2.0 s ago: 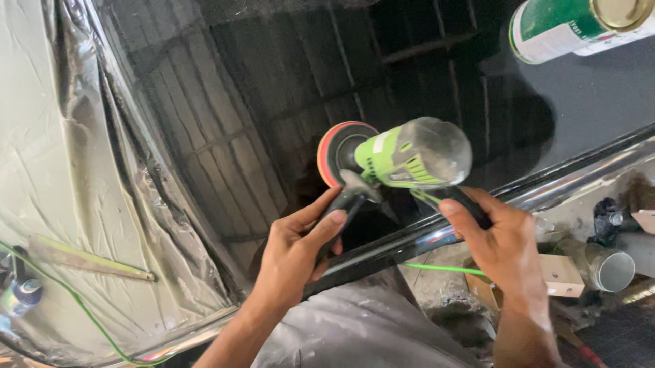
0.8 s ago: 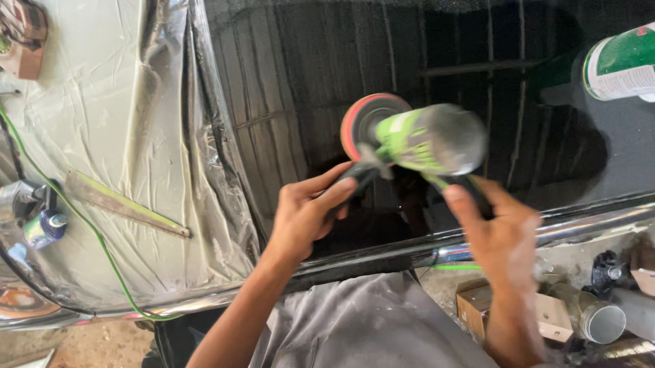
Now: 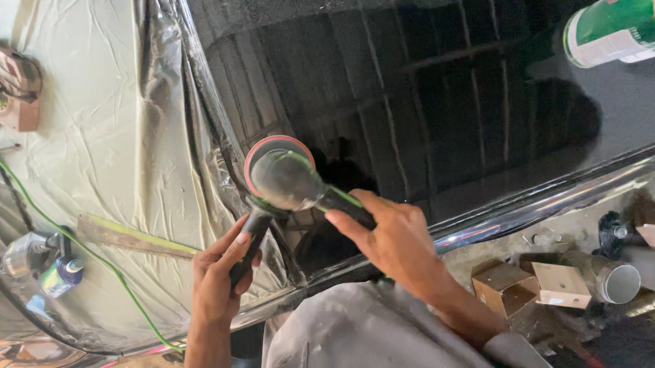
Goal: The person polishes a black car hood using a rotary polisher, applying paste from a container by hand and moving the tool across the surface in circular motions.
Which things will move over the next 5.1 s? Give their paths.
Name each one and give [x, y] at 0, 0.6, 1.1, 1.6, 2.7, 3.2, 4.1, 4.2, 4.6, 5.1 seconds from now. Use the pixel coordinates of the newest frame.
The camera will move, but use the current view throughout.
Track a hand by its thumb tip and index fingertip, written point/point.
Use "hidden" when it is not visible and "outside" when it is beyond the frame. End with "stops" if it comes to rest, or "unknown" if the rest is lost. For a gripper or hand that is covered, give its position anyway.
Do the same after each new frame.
green rotary polisher: [286, 178] [565, 102] [547, 75] [319, 136] [518, 58] [610, 25] [215, 119] [203, 112] [402, 17] [649, 6]
left hand: [243, 237]/[250, 218] [500, 132]/[487, 122] [483, 108]/[474, 101] [274, 191]/[278, 173] [450, 96]/[444, 87] [536, 47]/[524, 45] [180, 174]/[193, 159] [173, 168]/[188, 155] [332, 56]/[337, 54] [575, 14]/[554, 34]
right hand: [331, 218]/[346, 198] [599, 150]/[583, 164] [580, 120]/[568, 140] [364, 176]/[379, 163] [555, 103]/[548, 136] [639, 70]/[614, 96] [249, 147]/[278, 140] [243, 139]/[278, 136] [440, 53]/[449, 87] outside

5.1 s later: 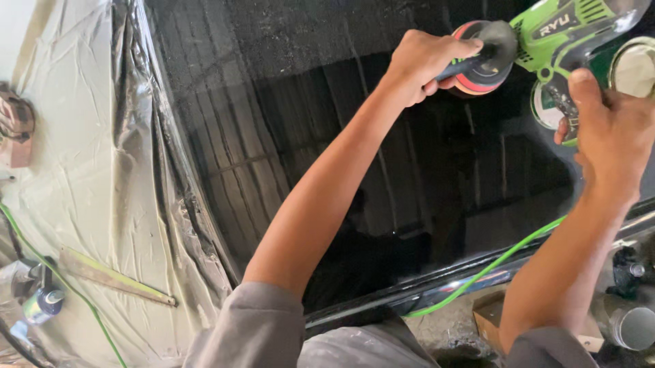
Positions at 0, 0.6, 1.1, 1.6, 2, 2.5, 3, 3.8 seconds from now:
green rotary polisher: [542, 37] [272, 31] [127, 105] [342, 108] [241, 192] [309, 203] [270, 279] [434, 251]
left hand: [478, 46]/[466, 64] [217, 75]/[233, 74] [101, 158]/[126, 156] [285, 150]/[295, 140] [209, 242]/[222, 224] [269, 249]/[279, 233] [243, 329]/[256, 338] [392, 285]/[370, 306]
right hand: [574, 68]/[562, 102] [315, 59]/[346, 84] [160, 127]/[218, 126] [381, 147]/[398, 159] [278, 236]/[291, 208] [349, 249]/[359, 221] [318, 321]/[321, 283] [471, 295]/[469, 286]

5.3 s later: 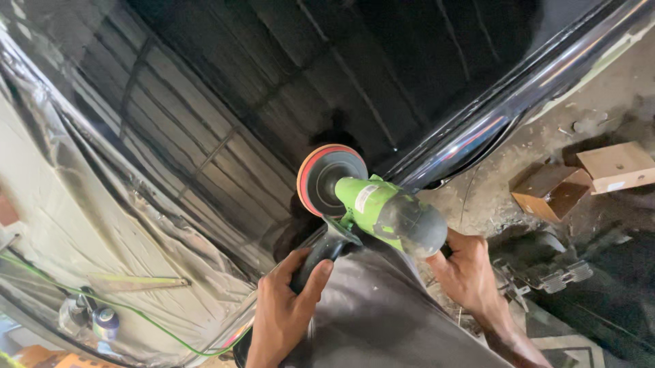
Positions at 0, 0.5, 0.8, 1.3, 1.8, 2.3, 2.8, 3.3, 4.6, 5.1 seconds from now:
green rotary polisher: [370, 206] [450, 175] [512, 129] [473, 167] [448, 186] [515, 125] [559, 83] [554, 67] outside [531, 78]
left hand: [327, 264]/[317, 255] [402, 208]/[384, 206] [454, 151]/[427, 150] [426, 186]/[402, 183] [402, 206]/[380, 204] [462, 137]/[431, 144] [500, 99]/[458, 119] [487, 100]/[451, 123] [438, 37]/[409, 84] [467, 118]/[442, 133]
right hand: [422, 244]/[431, 245] [477, 225]/[464, 239] [528, 180]/[497, 199] [491, 217]/[469, 223] [465, 241]/[450, 258] [538, 176]/[505, 201] [583, 120]/[547, 149] [586, 109]/[561, 145] [555, 17]/[551, 81] [569, 120]/[550, 145]

